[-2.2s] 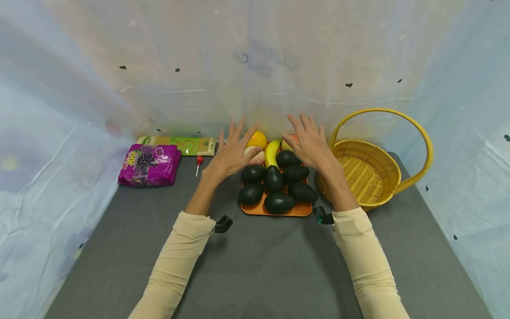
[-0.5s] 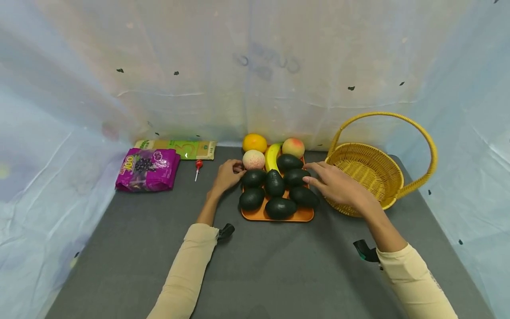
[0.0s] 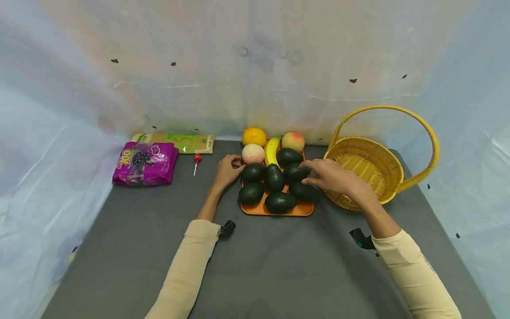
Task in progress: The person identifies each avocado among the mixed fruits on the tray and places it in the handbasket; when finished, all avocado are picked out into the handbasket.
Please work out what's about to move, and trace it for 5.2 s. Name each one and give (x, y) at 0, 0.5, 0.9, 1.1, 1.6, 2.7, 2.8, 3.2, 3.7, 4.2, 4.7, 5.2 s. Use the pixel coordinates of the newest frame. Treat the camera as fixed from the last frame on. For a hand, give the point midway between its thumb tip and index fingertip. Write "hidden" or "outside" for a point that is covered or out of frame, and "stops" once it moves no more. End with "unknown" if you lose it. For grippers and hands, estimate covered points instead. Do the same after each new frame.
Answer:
dark green avocado: (304, 191) (304, 191) (304, 191) (304, 191) (304, 191) (304, 191) (304, 191) (302, 189) (302, 190) (303, 190) (306, 186) (317, 175)
right hand: (298, 176) (298, 186) (297, 188) (297, 190) (297, 191) (295, 193) (295, 193) (296, 192) (296, 193) (296, 192) (300, 189) (310, 176)

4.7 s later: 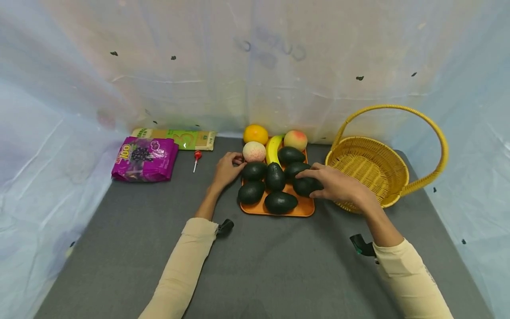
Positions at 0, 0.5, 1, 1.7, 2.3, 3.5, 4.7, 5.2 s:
dark green avocado: (308, 186) (319, 175) (340, 149) (355, 144) (359, 149) (359, 157) stops
right hand: (301, 189) (312, 177) (333, 152) (348, 145) (352, 149) (355, 153) (362, 155) (365, 156)

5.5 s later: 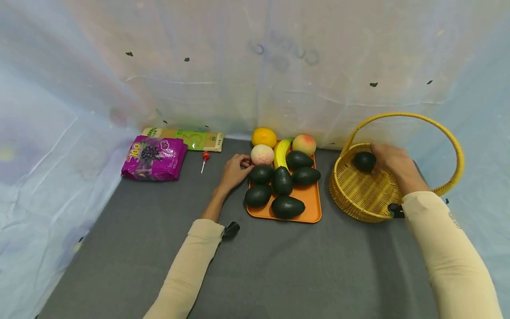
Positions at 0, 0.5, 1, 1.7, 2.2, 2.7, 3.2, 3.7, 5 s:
right hand: (374, 165) (379, 165) (371, 155) (338, 142) (313, 140) (302, 144) (296, 148) (298, 168) (297, 179)

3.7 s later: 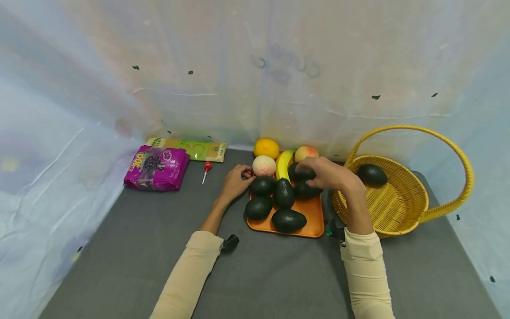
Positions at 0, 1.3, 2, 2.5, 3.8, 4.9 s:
dark green avocado: (307, 190) (306, 188) (306, 184) (321, 172) (401, 169) (399, 191)
right hand: (299, 179) (299, 190) (299, 187) (315, 175) (398, 169) (398, 188)

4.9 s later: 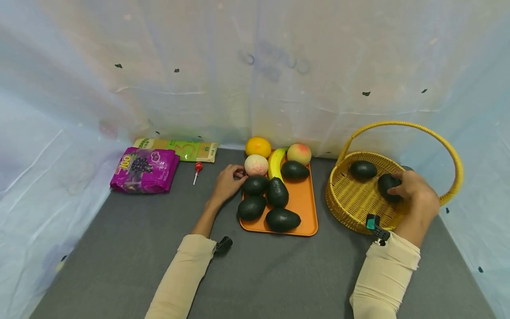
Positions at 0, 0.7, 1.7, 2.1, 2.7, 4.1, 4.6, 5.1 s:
right hand: (390, 184) (384, 172) (354, 157) (328, 158) (295, 165) (283, 174) (290, 176) (290, 179)

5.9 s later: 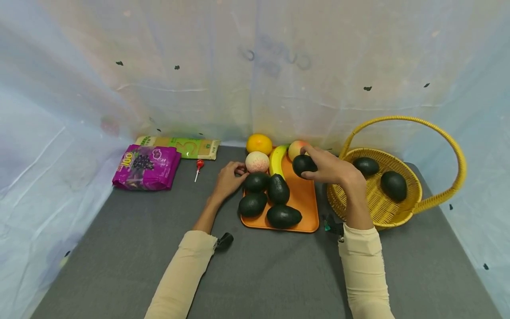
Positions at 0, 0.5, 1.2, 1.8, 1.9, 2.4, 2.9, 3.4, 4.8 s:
dark green avocado: (305, 166) (322, 159) (362, 157) (357, 173) (357, 174) (355, 172) (356, 172) (353, 177) (353, 178)
right hand: (298, 165) (316, 159) (357, 153) (351, 165) (351, 165) (345, 163) (346, 164) (348, 165) (353, 167)

